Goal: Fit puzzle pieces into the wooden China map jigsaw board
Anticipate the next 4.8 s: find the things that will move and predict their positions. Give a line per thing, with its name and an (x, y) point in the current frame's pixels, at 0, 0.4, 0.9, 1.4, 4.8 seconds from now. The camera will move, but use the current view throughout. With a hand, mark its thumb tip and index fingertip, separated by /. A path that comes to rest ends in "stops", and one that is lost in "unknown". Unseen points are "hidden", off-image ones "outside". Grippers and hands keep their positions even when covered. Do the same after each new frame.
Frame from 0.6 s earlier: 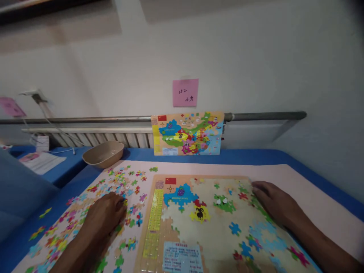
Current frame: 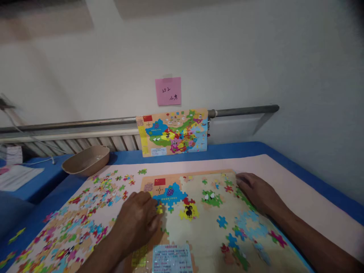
yellow puzzle piece: (160, 209) (180, 205) (181, 205) (182, 206) (183, 208)
left hand: (154, 212)/(154, 213) (175, 206)/(175, 206) (178, 208)/(176, 209) (179, 207)/(177, 210) (166, 257)/(166, 257)
right hand: (238, 179)/(234, 178) (238, 179)/(234, 178) (238, 179)/(234, 178) (238, 178)/(234, 178) (198, 208)/(183, 203)

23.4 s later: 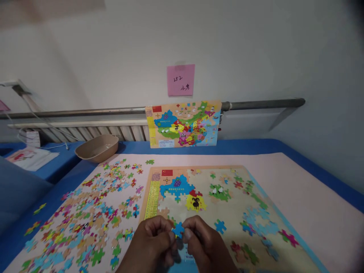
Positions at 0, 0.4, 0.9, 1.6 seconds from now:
blue puzzle piece with yellow tip: (178, 229) (178, 229) (181, 233) (220, 195)
left hand: (181, 232)/(171, 239) (177, 228)/(172, 236) (184, 231)/(173, 243) (178, 225)/(174, 232)
right hand: (184, 229)/(183, 236) (181, 229)/(184, 240) (183, 225)/(185, 239) (223, 193)/(226, 204)

